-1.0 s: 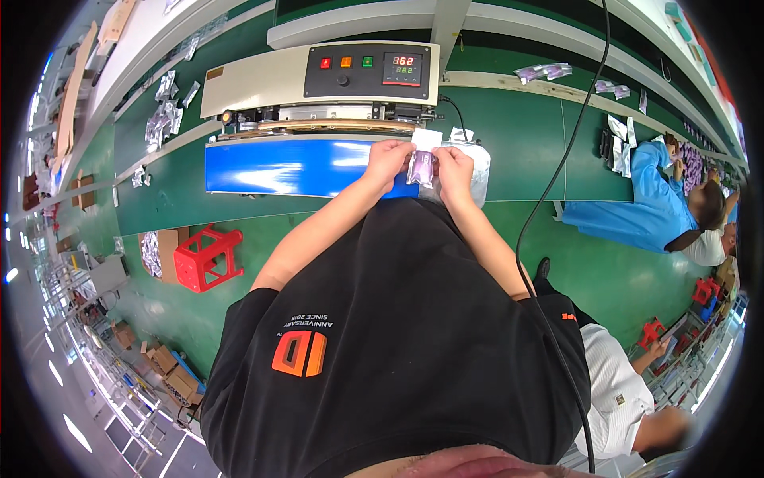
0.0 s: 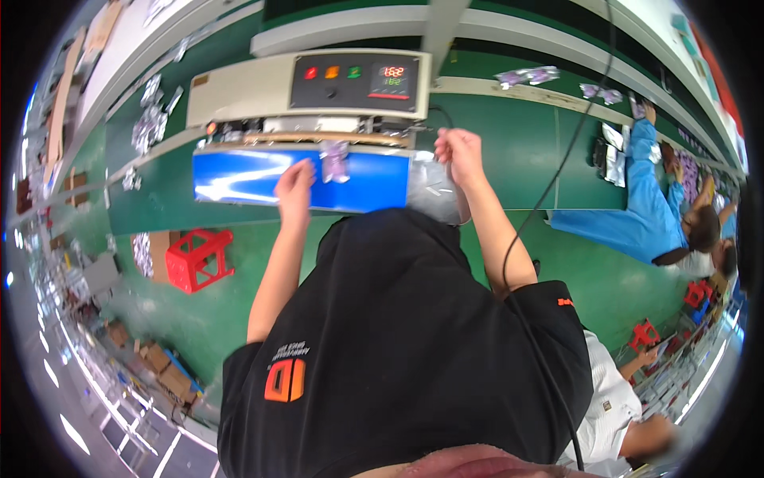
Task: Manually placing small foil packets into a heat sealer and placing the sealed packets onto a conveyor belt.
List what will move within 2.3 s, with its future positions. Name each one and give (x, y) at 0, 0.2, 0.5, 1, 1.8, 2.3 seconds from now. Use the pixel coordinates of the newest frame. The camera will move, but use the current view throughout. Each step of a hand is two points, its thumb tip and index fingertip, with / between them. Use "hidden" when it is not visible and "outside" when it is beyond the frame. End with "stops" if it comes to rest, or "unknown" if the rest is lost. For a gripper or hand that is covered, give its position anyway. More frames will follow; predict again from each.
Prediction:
small foil packet with purple contents: (511, 79) (511, 79) (516, 67) (452, 167) (412, 175) (360, 168)
left hand: (308, 168)/(308, 164) (286, 206)/(287, 202) (288, 244)/(290, 240) (407, 165)/(411, 161) (401, 152)/(401, 157) (348, 153)/(352, 154)
right hand: (445, 131)/(439, 137) (496, 85)/(497, 84) (489, 73)/(495, 70) (442, 160)/(447, 151) (421, 156)/(419, 159) (400, 154)/(395, 163)

